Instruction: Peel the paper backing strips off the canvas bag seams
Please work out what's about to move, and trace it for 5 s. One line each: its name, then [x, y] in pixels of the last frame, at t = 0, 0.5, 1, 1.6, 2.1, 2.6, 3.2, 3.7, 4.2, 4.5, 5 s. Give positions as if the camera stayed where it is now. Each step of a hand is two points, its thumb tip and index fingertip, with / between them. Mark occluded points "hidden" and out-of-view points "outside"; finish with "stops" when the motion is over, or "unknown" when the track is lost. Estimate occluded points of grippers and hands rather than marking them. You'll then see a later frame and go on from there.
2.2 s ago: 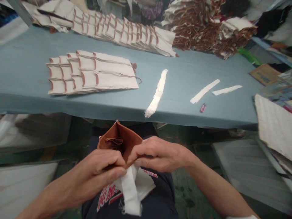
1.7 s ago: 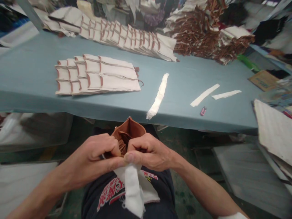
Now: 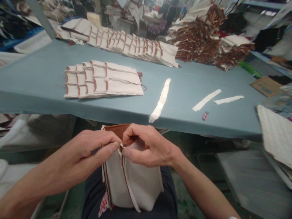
cream canvas bag with brown lining: [131, 172] [130, 171] [130, 173] [125, 175] [121, 179] [124, 176] [124, 172] [121, 174] [120, 175] [122, 173] [119, 177]
left hand: [118, 144]/[111, 160] [123, 145]/[110, 160] [116, 150]/[113, 163] [114, 152]/[106, 164] [108, 148]/[110, 155] [112, 147]/[109, 158] [100, 157]/[118, 158] [101, 152]/[111, 154] unknown
right hand: [122, 154]/[128, 148] [122, 150]/[128, 147] [121, 150]/[125, 152] [128, 142]/[127, 153] [121, 143]/[118, 152] [123, 152]/[127, 152] [120, 155]/[121, 152] [118, 153]/[116, 154] [126, 152]/[121, 157] [122, 155]/[124, 160] [128, 150]/[138, 156]

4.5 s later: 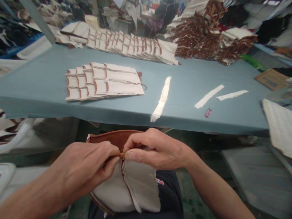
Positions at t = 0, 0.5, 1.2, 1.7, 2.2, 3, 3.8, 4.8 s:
cream canvas bag with brown lining: [125, 173] [123, 178] [122, 183] [121, 185] [120, 182] [123, 174] [122, 176] [119, 183]
left hand: [112, 153]/[113, 164] [94, 136]/[97, 167] [105, 155]/[107, 167] [107, 155]/[113, 164] [103, 150]/[109, 156] [104, 145]/[119, 153] [111, 151]/[108, 164] [115, 159]/[98, 169]
right hand: [125, 156]/[127, 160] [131, 151]/[141, 156] [126, 139]/[131, 145] [114, 158]/[117, 153] [118, 146]/[114, 152] [126, 149]/[130, 148] [127, 152]/[121, 158] [117, 163]/[131, 160]

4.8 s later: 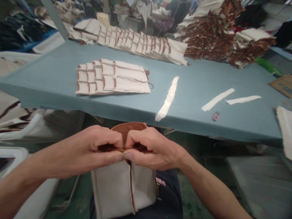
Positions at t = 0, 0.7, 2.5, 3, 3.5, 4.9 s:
cream canvas bag with brown lining: [125, 174] [105, 155] [134, 162] [130, 164] [124, 160] [127, 136]
left hand: [121, 152]/[105, 159] [99, 131]/[103, 144] [128, 142]/[122, 157] unknown
right hand: [124, 155]/[137, 154] [119, 123]/[123, 129] [137, 139]/[138, 145] [122, 154]/[133, 151] [124, 146]/[132, 147] [131, 127]/[132, 124]

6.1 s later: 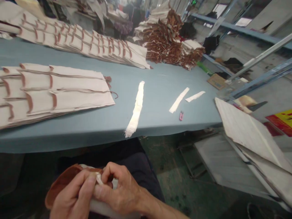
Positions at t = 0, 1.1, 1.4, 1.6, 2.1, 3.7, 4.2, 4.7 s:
cream canvas bag with brown lining: [82, 190] [123, 157] [126, 155] [127, 155] [127, 151] [124, 157] [127, 152] [126, 152]
white paper strip: [137, 109] [137, 109] [137, 109] [137, 109] [139, 107] hidden [147, 84] [165, 63]
left hand: [99, 173]/[99, 186] [129, 139]/[130, 142] [130, 137]/[130, 141] [130, 137]/[129, 140] [126, 136]/[131, 132] [126, 134]/[131, 126] [124, 138]/[129, 131] [126, 134]/[128, 124]
right hand: [80, 204]/[108, 186] [135, 138]/[130, 136] [134, 134]/[131, 136] [136, 130]/[134, 134] [137, 126]/[136, 130] unknown

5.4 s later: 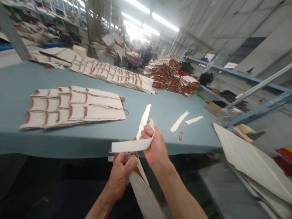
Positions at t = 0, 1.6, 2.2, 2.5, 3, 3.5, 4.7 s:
cream canvas bag with brown lining: [141, 189] [93, 191] [107, 207] [98, 213] [96, 208] [100, 203] [93, 207]
white paper strip: [138, 145] [100, 194] [118, 169] [116, 180] [113, 187] [115, 194] [110, 194]
left hand: [138, 154]/[138, 144] [110, 198]/[118, 194] [106, 193]/[117, 194] [99, 204]/[103, 190] [94, 215]/outside [103, 194]/[99, 214] [95, 188]/[95, 206]
right hand: [149, 116]/[152, 129] [102, 200]/[108, 187] [117, 168]/[117, 178] [116, 176]/[115, 189] [112, 186]/[114, 197] [111, 192]/[116, 203] [103, 189]/[108, 196]

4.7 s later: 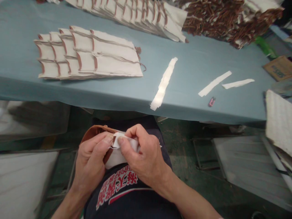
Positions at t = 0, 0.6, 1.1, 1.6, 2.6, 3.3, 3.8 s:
cream canvas bag with brown lining: [112, 149] [112, 149] [114, 147] [99, 143] [117, 150] [114, 167] [119, 163]
white paper strip: [127, 143] [127, 143] [129, 143] [126, 147] [135, 163] [115, 195] [119, 194]
left hand: [112, 136]/[115, 148] [116, 143]/[114, 147] [116, 143]/[114, 148] [112, 151]/[120, 153] [115, 142]/[115, 156] [95, 149]/[103, 155] [98, 152]/[116, 158]
right hand: [119, 138]/[126, 143] [120, 137]/[124, 142] [119, 138]/[126, 143] [119, 143]/[126, 149] [125, 132]/[132, 140] [101, 156]/[132, 150] [110, 175]/[127, 156]

